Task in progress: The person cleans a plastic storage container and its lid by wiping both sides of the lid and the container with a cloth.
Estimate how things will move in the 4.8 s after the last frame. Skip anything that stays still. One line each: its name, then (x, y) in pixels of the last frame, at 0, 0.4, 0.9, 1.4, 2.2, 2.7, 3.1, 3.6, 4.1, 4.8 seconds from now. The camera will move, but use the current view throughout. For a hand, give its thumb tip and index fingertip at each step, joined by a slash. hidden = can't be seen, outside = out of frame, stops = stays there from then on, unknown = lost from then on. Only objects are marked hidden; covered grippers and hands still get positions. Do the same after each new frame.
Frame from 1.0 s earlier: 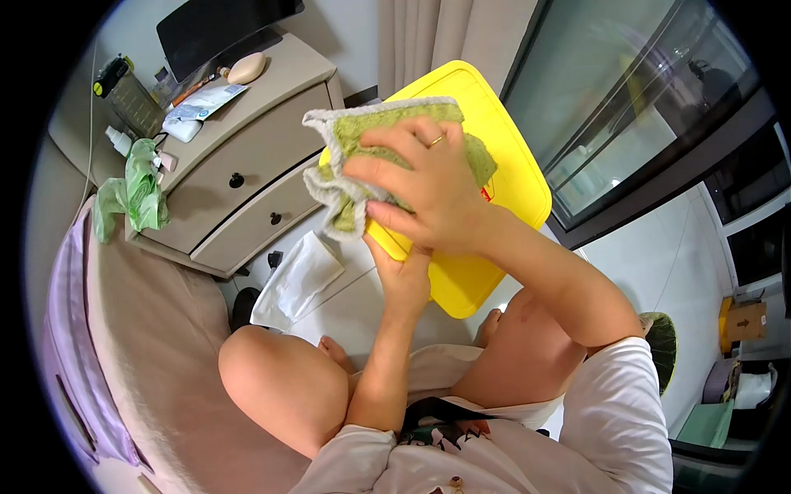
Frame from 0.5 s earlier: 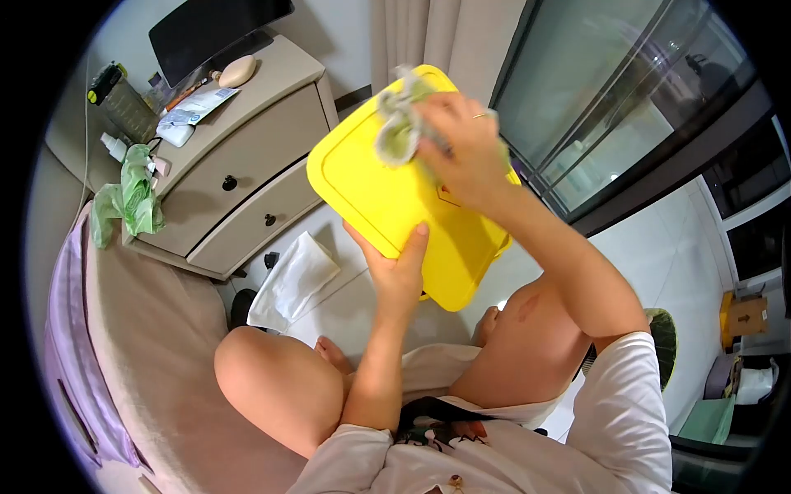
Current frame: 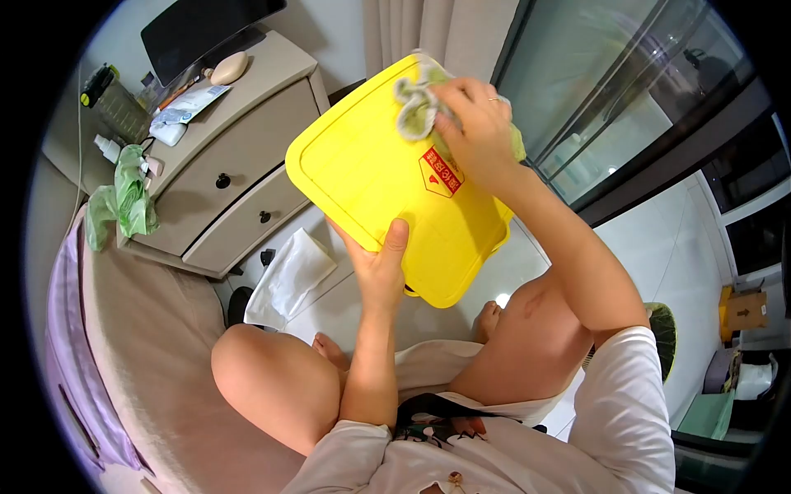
yellow plastic lid: (402, 179) (378, 169) (359, 176) (346, 173) (335, 167) (337, 168) (341, 170) (349, 164) (344, 179) (325, 190)
green cloth with grey trim: (442, 109) (363, 195) (403, 162) (411, 162) (425, 164) (401, 243) (459, 162) (413, 251) (482, 153) (449, 196)
left hand: (402, 219)/(345, 189) (354, 237)/(335, 209) (309, 252)/(319, 200) (280, 261)/(300, 199) (268, 271)/(278, 209) (264, 266)/(275, 209) (264, 260)/(278, 202) (266, 257)/(277, 209) (272, 257)/(284, 204) (264, 253)/(280, 202)
right hand: (433, 125)/(423, 99) (358, 227)/(342, 200) (397, 194)/(391, 161) (403, 202)/(391, 176) (426, 204)/(409, 179) (408, 270)/(385, 259) (459, 194)/(440, 175) (428, 285)/(400, 279) (484, 172)/(468, 149) (467, 219)/(441, 202)

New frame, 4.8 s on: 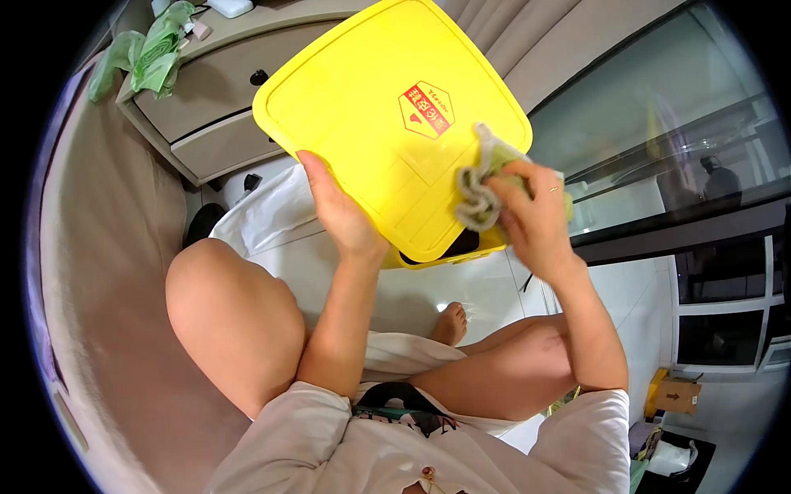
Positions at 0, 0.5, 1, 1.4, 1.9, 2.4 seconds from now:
yellow plastic lid: (398, 121) (442, 185) (446, 191) (444, 193) (437, 195) (437, 195)
green cloth with grey trim: (501, 183) (581, 197) (562, 223) (530, 245) (523, 245) (518, 244)
left hand: (300, 155)/(338, 113) (396, 160)/(391, 152) (408, 168)/(404, 162) (407, 170)/(396, 160) (390, 174)/(375, 150) (389, 179)/(374, 158)
right hand: (505, 210)/(494, 184) (599, 175)/(587, 173) (555, 194)/(545, 196) (513, 226)/(507, 215) (506, 228)/(500, 226) (502, 229)/(506, 227)

